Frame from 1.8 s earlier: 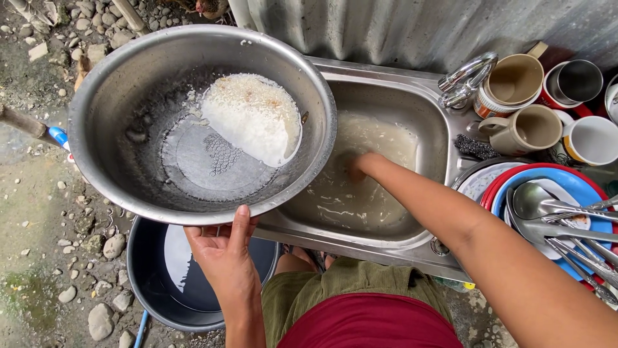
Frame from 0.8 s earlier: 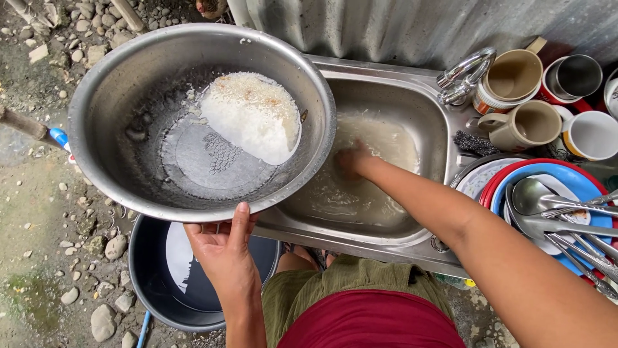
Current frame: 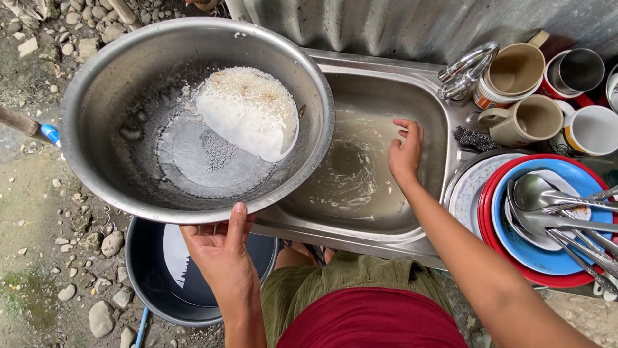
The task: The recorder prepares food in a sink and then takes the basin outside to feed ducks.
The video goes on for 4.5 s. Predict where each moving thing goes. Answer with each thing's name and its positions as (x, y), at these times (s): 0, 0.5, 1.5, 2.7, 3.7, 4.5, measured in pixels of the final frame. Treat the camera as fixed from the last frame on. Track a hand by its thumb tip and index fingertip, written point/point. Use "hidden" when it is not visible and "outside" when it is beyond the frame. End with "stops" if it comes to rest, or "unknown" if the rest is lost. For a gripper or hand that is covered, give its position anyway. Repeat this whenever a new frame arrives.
stainless steel basin: (197, 122) (198, 120) (197, 122) outside outside outside
left hand: (241, 207)/(202, 195) (241, 204)/(202, 194) (241, 206)/(201, 195) outside outside outside
right hand: (398, 145)/(396, 125) (410, 141)/(408, 136) (406, 146)/(404, 141) (201, 328)/(203, 317) outside outside

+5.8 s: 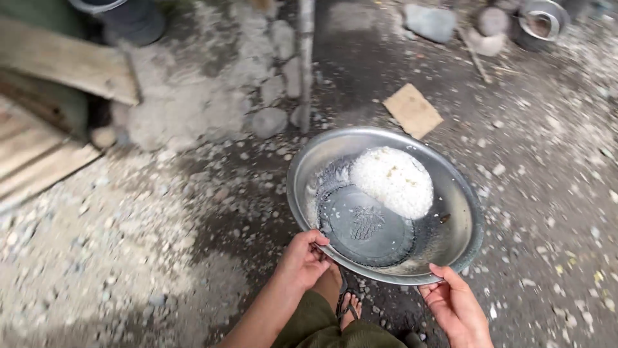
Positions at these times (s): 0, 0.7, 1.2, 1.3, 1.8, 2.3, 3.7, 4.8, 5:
stainless steel basin: (384, 206) (297, 201) (222, 188) (218, 195) (172, 181) (152, 125) (83, 148) (37, 228) (19, 226)
left hand: (322, 238)/(318, 234) (292, 259)/(289, 262) (235, 235)/(232, 243) (237, 242)/(234, 249) (187, 239)/(180, 239) (169, 179)/(162, 183) (36, 241)/(42, 238) (88, 268)/(80, 279) (62, 280)/(79, 280)
right hand: (435, 266)/(433, 265) (357, 188)/(356, 186) (267, 155)/(268, 153) (258, 159)/(258, 159) (229, 143)/(226, 145) (211, 112)/(211, 113) (143, 102)/(145, 105) (90, 178)/(90, 181) (74, 173)/(75, 177)

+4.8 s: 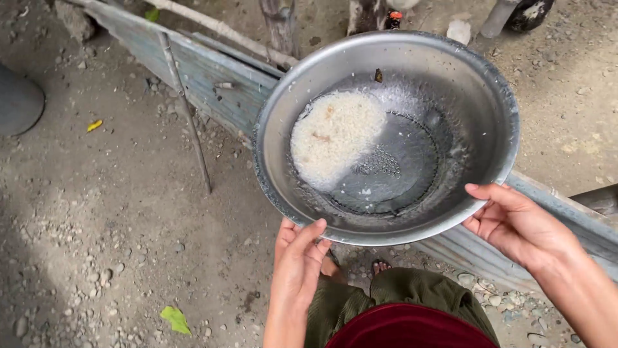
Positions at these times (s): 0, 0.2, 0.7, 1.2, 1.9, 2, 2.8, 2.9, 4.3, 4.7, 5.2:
stainless steel basin: (386, 138) (395, 109) (460, 110) (485, 100) (452, 42) (450, 46) (491, 32) (490, 62) (467, 82) (487, 85) (507, 53)
left hand: (316, 223)/(307, 207) (309, 187)/(309, 198) (305, 132)/(291, 131) (363, 98)/(348, 98) (415, 32)/(407, 39) (411, 35)/(405, 43) (427, 50)/(429, 46) (417, 73)/(433, 61) (452, 26)/outside (421, 57)/(442, 49) (434, 77)/(461, 50)
right hand: (470, 186)/(464, 179) (483, 150)/(476, 145) (521, 157)/(522, 157) (535, 134)/(543, 128) (490, 76)/(488, 74) (495, 71)/(491, 70) (548, 51)/(551, 53) (556, 69)/(561, 69) (475, 106)/(476, 98) (540, 103)/(540, 99) (566, 111)/(566, 121)

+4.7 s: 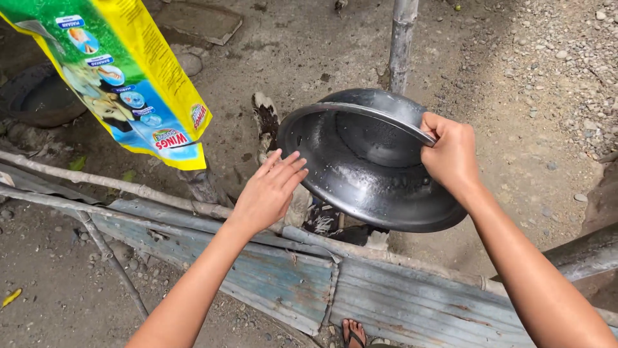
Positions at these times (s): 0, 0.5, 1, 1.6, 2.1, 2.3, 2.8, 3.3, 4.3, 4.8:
stainless steel basin: (372, 160) (364, 129) (369, 100) (322, 131) (339, 95) (337, 118) (265, 261) outside outside outside
left hand: (287, 187)/(299, 165) (313, 182)/(310, 144) (296, 210)/(311, 196) (294, 219)/(297, 199) (293, 178)/(216, 178) (242, 214)/(256, 216) outside outside outside outside
right hand: (433, 140)/(433, 140) (471, 136)/(490, 149) (473, 122)/(493, 134) (446, 147)/(456, 167) (430, 136)/(436, 116) (428, 138)/(427, 115) (297, 200)/(281, 192) (388, 309)/(376, 305) (531, 296)/(523, 297) outside

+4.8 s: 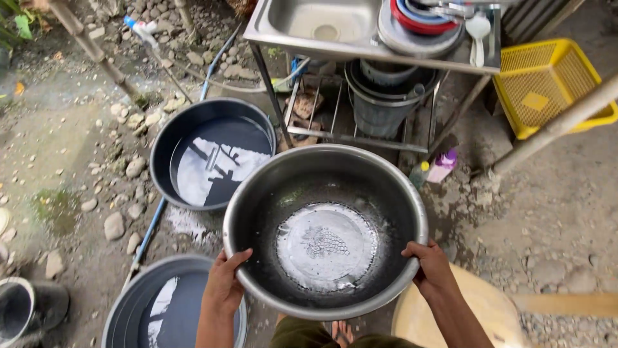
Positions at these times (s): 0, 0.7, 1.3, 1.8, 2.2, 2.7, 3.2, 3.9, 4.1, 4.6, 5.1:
stainless steel basin: (325, 232) (269, 18) (242, 12) (251, 17) (248, 10) outside stops
left hand: (247, 251)/(241, 246) (233, 57)/(225, 55) (219, 52)/(215, 55) (225, 54)/(215, 48) (226, 50)/(217, 42) (228, 37)/(219, 30) (229, 37)/(222, 29) stops
right hand: (406, 249)/(415, 242) (365, 41)/(361, 40) (349, 62)/(353, 58) (346, 76)/(345, 78) (332, 73)/(336, 68) (328, 72)/(328, 64) (356, 50)/(351, 44) (368, 63)/(365, 55) stops

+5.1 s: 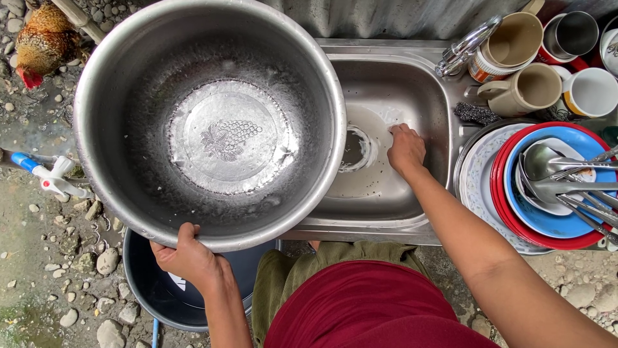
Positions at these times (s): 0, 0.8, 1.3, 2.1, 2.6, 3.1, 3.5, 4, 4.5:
stainless steel basin: (210, 125) (210, 124) (126, 163) (166, 189) (166, 182) (169, 179) (168, 180) (167, 178) (167, 169)
left hand: (194, 226)/(176, 223) (191, 227)/(170, 222) (140, 252)/(133, 257) (154, 251)/(156, 259) (152, 242)/(153, 252) (150, 242)/(151, 252) (151, 242)/(153, 250) (147, 239)/(150, 248) (152, 229)/(153, 239)
right hand: (400, 148)/(391, 130) (398, 147)/(392, 127) (353, 166)/(342, 150) (356, 164)/(355, 164) (402, 128)/(405, 104) (364, 136)/(391, 109) (338, 132)/(358, 99) (293, 166)/(295, 135) (388, 183)/(388, 192)

